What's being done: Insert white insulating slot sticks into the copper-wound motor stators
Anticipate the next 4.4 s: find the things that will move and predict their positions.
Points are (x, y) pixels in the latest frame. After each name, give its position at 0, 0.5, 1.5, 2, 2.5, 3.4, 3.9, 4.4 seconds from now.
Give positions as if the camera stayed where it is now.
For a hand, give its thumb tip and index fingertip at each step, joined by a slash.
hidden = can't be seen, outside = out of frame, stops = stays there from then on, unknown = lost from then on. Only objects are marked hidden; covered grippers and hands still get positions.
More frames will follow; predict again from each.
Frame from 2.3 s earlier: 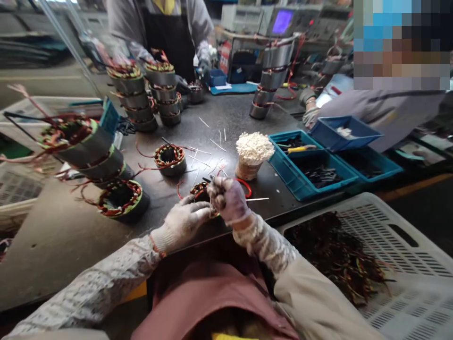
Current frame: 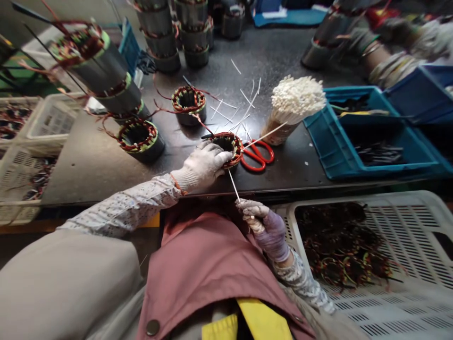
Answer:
white insulating stick: (234, 186) (235, 184) (230, 184) (234, 190) (236, 201) (242, 195) (244, 196) (246, 198)
left hand: (222, 169)/(231, 155) (224, 168)/(233, 155) (225, 169)/(237, 162) (225, 168)/(235, 169) (225, 169)/(233, 171) (222, 168)/(233, 157) stops
right hand: (246, 214)/(245, 215) (249, 214)/(248, 212) (236, 208)/(234, 206) (241, 215)/(239, 213) (241, 175)/(237, 181) (226, 171)/(235, 179) unknown

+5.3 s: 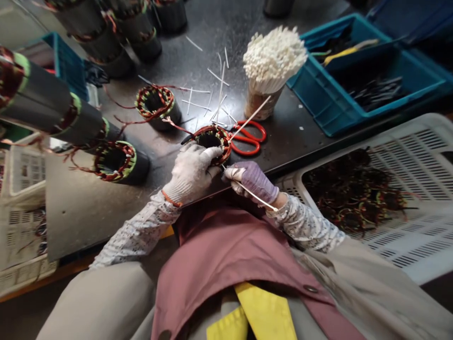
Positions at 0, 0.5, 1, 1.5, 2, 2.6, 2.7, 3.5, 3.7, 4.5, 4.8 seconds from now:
yellow-handled screwdriver: (344, 53) (344, 53) (344, 53) (337, 100) (328, 162) (250, 196) (246, 196) (268, 191) (298, 136) (285, 123) (285, 123)
white insulating stick: (254, 194) (259, 192) hidden hidden hidden (242, 196) (238, 196) (299, 226) (312, 172) (246, 196) (237, 197)
left hand: (217, 168)/(220, 152) (216, 167)/(221, 154) (213, 165)/(219, 154) (214, 166)/(221, 156) (216, 170)/(218, 154) (215, 168)/(216, 157) (215, 168)/(215, 157) (216, 173)/(217, 163) (218, 172)/(218, 163) (216, 169)/(219, 162) (211, 170)/(219, 155)
right hand: (224, 174)/(230, 182) (222, 172)/(225, 182) (388, 8)/(385, 27) unknown

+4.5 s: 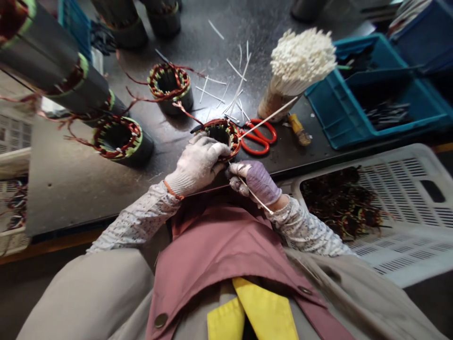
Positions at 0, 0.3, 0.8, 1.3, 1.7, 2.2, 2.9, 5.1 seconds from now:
white insulating stick: (253, 194) (244, 193) (240, 191) (232, 184) (225, 167) (224, 162) (225, 163) (244, 170)
left hand: (224, 162)/(228, 156) (219, 163)/(229, 149) (222, 153)/(227, 143) (213, 152)/(214, 136) (215, 153)/(217, 139) (221, 152)/(225, 150) (219, 155)/(226, 155) (206, 170)/(210, 145)
right hand: (227, 167)/(233, 176) (220, 156)/(230, 171) (220, 166)/(223, 175) (216, 162)/(218, 172) (222, 164)/(219, 169) (221, 174)/(218, 173) (213, 163)/(221, 171) unknown

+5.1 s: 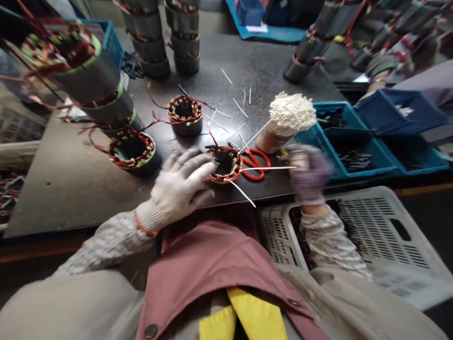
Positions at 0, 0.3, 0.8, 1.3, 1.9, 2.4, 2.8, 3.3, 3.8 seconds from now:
copper-wound motor stator: (224, 164) (220, 171) (217, 173) (218, 171) (215, 171) (198, 169) (107, 131) (101, 142) (101, 142)
copper-wound motor stator: (185, 115) (185, 115) (185, 115) (185, 115) (185, 115) (185, 115) (185, 115) (184, 115) (207, 159)
red-handled scissors: (253, 163) (251, 173) (253, 204) (258, 196) (258, 185) (265, 190) (246, 176) (243, 163) (249, 167)
left hand: (211, 188)/(217, 168) (217, 189)/(223, 178) (216, 193)/(219, 182) (213, 190)/(218, 181) (223, 184)/(244, 175) (202, 171)/(200, 143) (127, 155)/(115, 120) (199, 130)/(204, 116) (175, 169)/(187, 160)

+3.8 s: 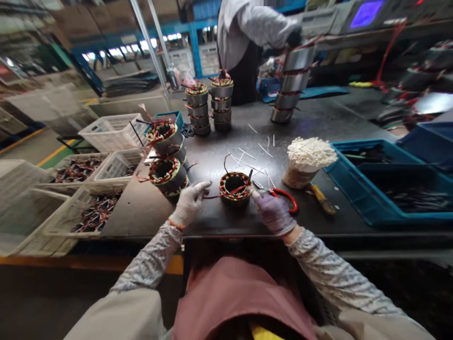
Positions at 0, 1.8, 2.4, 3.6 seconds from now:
left hand: (209, 195)/(219, 189) (231, 203)/(236, 195) (237, 206)/(240, 186) (242, 199)/(247, 198)
right hand: (252, 197)/(245, 188) (354, 143)/(347, 148) (268, 246)/(258, 245) (243, 207)/(244, 209)

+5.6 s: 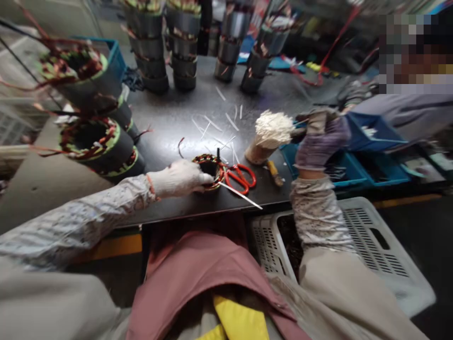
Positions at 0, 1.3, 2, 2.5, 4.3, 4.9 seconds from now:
white insulating stick: hidden (220, 202) (220, 194) (219, 193) hidden (237, 185)
left hand: (203, 188)/(209, 186) (214, 188)/(222, 174) (217, 186)/(221, 186) (216, 186)/(221, 186) (210, 193)/(218, 187) (200, 183)/(209, 185)
right hand: (322, 108)/(313, 117) (229, 230)/(222, 228) (219, 194)/(218, 197) (217, 195)/(217, 197) unknown

